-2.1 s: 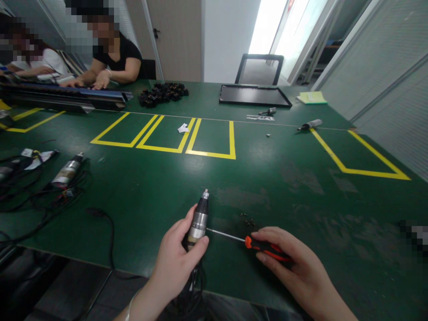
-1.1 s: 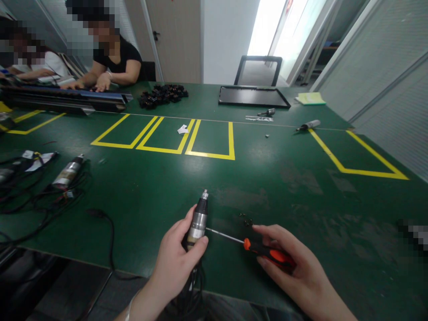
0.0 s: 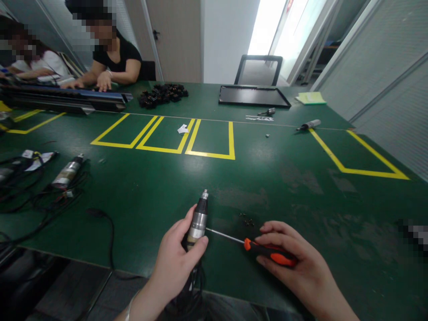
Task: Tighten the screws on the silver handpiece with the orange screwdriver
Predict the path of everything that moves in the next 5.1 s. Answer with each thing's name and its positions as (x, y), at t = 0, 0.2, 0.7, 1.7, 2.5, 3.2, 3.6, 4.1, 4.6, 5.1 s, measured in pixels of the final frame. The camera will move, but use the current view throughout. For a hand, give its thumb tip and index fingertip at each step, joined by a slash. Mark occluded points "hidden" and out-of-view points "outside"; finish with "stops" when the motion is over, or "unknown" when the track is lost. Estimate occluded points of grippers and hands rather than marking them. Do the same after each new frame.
right hand: (260, 252)/(255, 244) (259, 251)/(254, 243) (269, 241)/(255, 231) (263, 245)/(254, 223) (265, 240)/(252, 224) (261, 245)/(250, 238) (260, 249)/(254, 237) (255, 254)/(255, 251) (263, 251)/(259, 234) (256, 249)/(248, 237)

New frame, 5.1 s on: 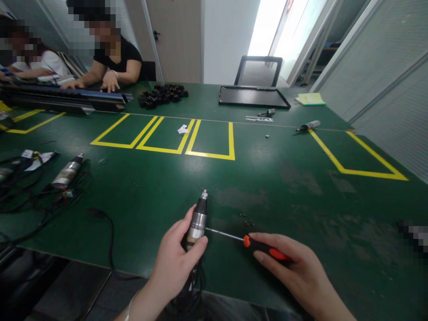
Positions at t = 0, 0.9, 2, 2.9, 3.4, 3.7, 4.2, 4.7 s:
right hand: (256, 250)/(248, 237) (266, 244)/(251, 230) (262, 246)/(252, 225) (262, 248)/(256, 223) (264, 243)/(250, 221) (263, 248)/(254, 222) (262, 241)/(247, 226) (258, 250)/(251, 227)

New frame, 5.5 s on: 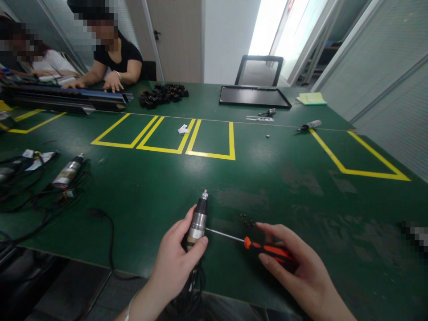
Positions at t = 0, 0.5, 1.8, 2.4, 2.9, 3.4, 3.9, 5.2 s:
right hand: (262, 249)/(256, 226) (264, 241)/(252, 223) (261, 250)/(253, 225) (260, 251)/(253, 227) (265, 244)/(252, 223) (258, 250)/(253, 237) (254, 250)/(250, 237) (261, 247)/(255, 227)

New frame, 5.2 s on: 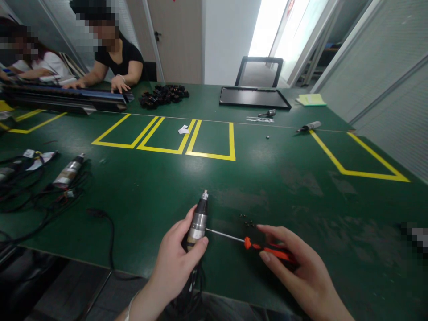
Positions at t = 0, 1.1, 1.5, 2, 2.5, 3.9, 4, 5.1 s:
right hand: (261, 248)/(255, 228) (265, 246)/(252, 226) (259, 248)/(252, 227) (267, 241)/(251, 224) (262, 251)/(254, 222) (263, 243)/(251, 224) (261, 248)/(252, 224) (258, 249)/(250, 224)

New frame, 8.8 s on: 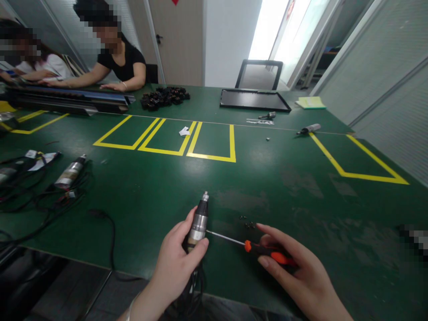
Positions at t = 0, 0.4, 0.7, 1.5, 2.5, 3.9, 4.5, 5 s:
right hand: (261, 252)/(255, 226) (259, 254)/(252, 225) (263, 243)/(250, 224) (265, 245)/(250, 227) (261, 247)/(249, 225) (260, 250)/(249, 222) (263, 252)/(256, 225) (264, 242)/(250, 223)

